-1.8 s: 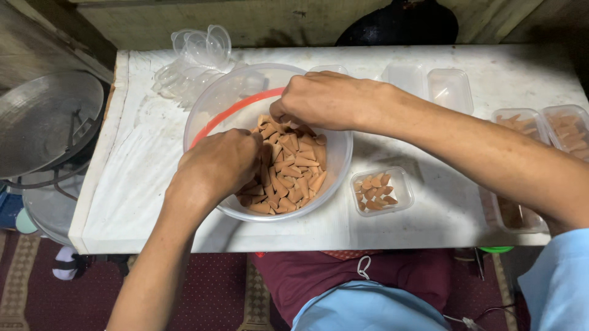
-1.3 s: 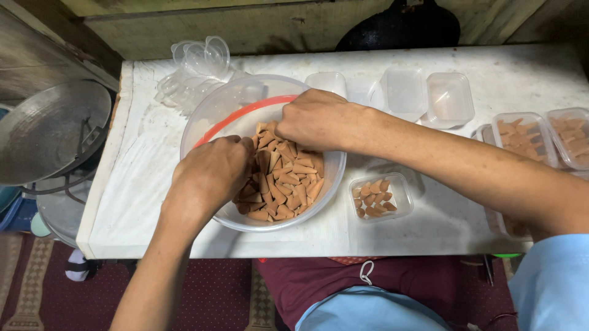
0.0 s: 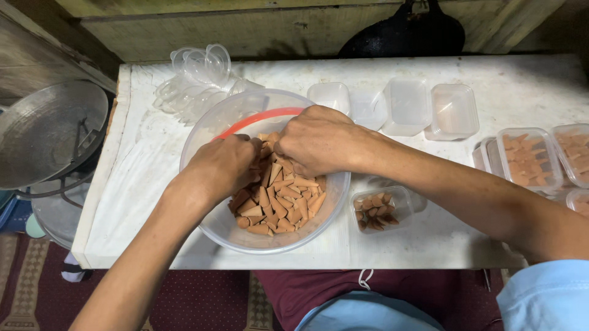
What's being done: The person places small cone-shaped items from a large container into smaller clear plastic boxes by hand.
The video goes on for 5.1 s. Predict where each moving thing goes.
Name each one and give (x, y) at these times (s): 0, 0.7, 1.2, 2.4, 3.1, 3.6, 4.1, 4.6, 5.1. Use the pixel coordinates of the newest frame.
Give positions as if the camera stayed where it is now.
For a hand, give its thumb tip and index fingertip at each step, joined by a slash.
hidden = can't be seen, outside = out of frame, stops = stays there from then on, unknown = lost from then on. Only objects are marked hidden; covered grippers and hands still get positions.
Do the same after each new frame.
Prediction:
left hand: (250, 177)/(252, 157) (241, 180)/(242, 156) (243, 166)/(240, 156) (235, 164)/(216, 178) (236, 165)/(218, 178) (239, 167)/(219, 177) stops
right hand: (299, 165)/(296, 153) (299, 159)/(301, 153) (301, 161)/(301, 153) (285, 165)/(291, 161) (305, 185)/(296, 178) (303, 148)/(303, 151) (281, 163)/(290, 168) (291, 160)/(292, 157) (300, 183)/(287, 172)

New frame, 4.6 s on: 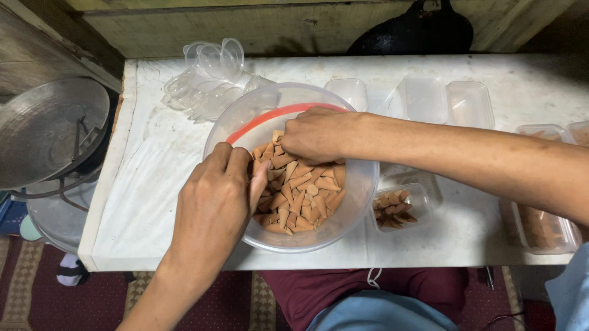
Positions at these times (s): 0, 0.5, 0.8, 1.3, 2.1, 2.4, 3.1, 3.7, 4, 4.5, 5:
small brown cone: hidden hidden hidden (420, 179) (422, 194) (424, 196) (419, 197) hidden hidden hidden hidden
left hand: (269, 164)/(243, 171) (265, 165)/(243, 172) (265, 164)/(244, 170) (357, 213)/(354, 189) (403, 198)/(403, 188) (407, 197)/(406, 191) (410, 208)/(404, 199) (411, 205)/(407, 198) (413, 205)/(408, 199) (413, 207)/(408, 199) (404, 210)/(405, 199)
right hand: (307, 157)/(308, 154) (317, 180)/(303, 170) (311, 168)/(307, 168) (430, 193)/(411, 167) (424, 203)/(423, 190) (431, 200)/(430, 195) (426, 202)/(422, 193) (427, 201)/(424, 192) (428, 200)/(428, 197) (431, 203)/(429, 199) (420, 206)/(421, 202)

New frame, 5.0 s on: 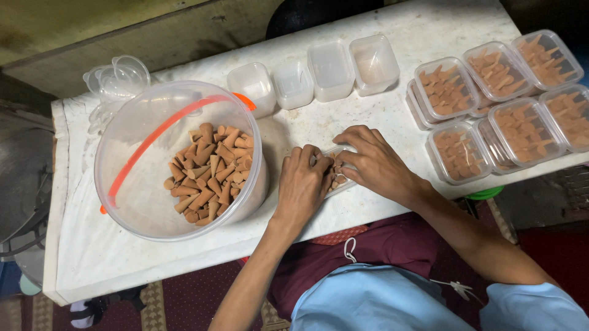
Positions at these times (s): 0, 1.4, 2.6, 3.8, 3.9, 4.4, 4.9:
small brown cone: hidden hidden hidden hidden hidden (208, 142) (215, 155)
left hand: (330, 175)/(328, 165) (222, 183)/(233, 169) (174, 188)/(181, 173) (211, 220)/(218, 208) (210, 223)/(217, 209) (199, 204)/(199, 201) (187, 201)/(192, 172)
right hand: (343, 168)/(343, 164) (259, 140)/(257, 126) (261, 165)/(238, 156) (243, 145)/(228, 139) (246, 143)/(223, 137) (214, 143)/(208, 142) (214, 158)/(211, 147)

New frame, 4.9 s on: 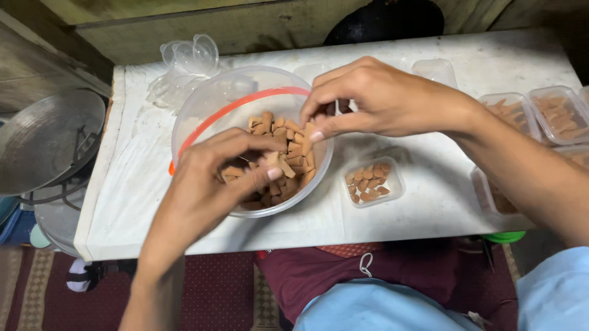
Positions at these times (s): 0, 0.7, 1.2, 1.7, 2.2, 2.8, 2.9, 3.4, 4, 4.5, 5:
small brown cone: (309, 135) (384, 180) (381, 184) hidden hidden hidden hidden hidden hidden hidden hidden
small brown cone: (271, 160) (366, 184) hidden hidden hidden hidden hidden hidden hidden hidden hidden
left hand: (282, 172)/(287, 147) (367, 192)/(364, 182) (358, 191)/(360, 185) (359, 201)/(368, 190) (366, 191)/(365, 187) (357, 201)/(363, 194) (355, 200)/(362, 194) (353, 204)/(361, 192) (354, 204)/(360, 193) (354, 203)/(363, 186) (358, 206)/(367, 191)
right hand: (311, 138)/(303, 127) (385, 183)/(386, 179) (385, 182)/(384, 177) (379, 186)/(375, 184) (379, 186)/(376, 183) (381, 183)/(378, 182) (379, 183)/(376, 183) (376, 188)/(373, 189) (374, 188)/(371, 190) (377, 187)/(370, 188) (395, 171)/(384, 166)

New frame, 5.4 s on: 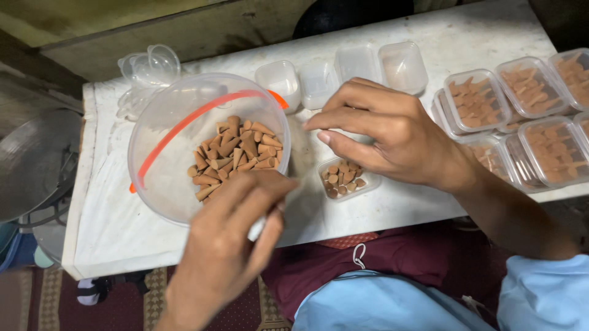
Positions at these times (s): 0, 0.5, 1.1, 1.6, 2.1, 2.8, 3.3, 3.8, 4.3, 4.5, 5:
small brown cone: hidden hidden hidden hidden hidden hidden hidden (351, 114) (380, 159) (377, 163) (369, 167)
left hand: (281, 206)/(294, 184) (193, 168)/(198, 151) (185, 161)/(193, 153) (180, 162)/(191, 153) (198, 185)/(210, 181) (222, 212)/(227, 210) (212, 198)/(217, 193) (301, 169)/(304, 155) (363, 171)/(364, 169) (362, 175)/(363, 171) (358, 178)/(357, 168)
right hand: (321, 135)/(307, 121) (262, 161)/(262, 157) (249, 204)/(247, 201) (260, 202)/(265, 197) (263, 193)/(267, 197) (265, 147)/(273, 151) (251, 143)/(249, 141) (342, 124)/(342, 110) (382, 165)/(380, 160) (378, 168)/(378, 165) (371, 173)/(373, 169)

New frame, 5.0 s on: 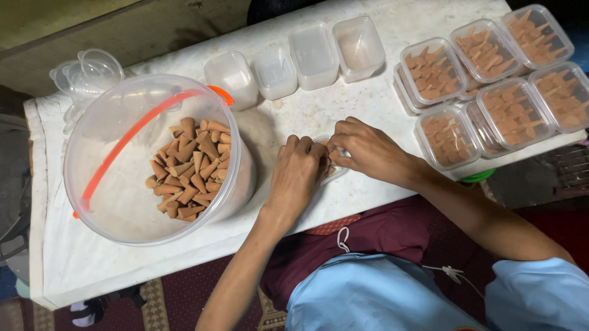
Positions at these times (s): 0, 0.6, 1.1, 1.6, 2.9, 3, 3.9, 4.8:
left hand: (323, 168)/(322, 158) (322, 172)/(321, 158) (321, 170)/(321, 160) (323, 170)/(321, 163) (303, 180)/(303, 173) (304, 176)/(302, 173) (295, 194)/(299, 192) (292, 200)/(294, 194)
right hand: (336, 161)/(337, 156) (341, 161)/(342, 158) (342, 159)/(340, 154) (341, 156)/(343, 160) (332, 158)/(333, 161) (334, 155)/(336, 157) (323, 164)/(326, 164) (316, 154)/(319, 156)

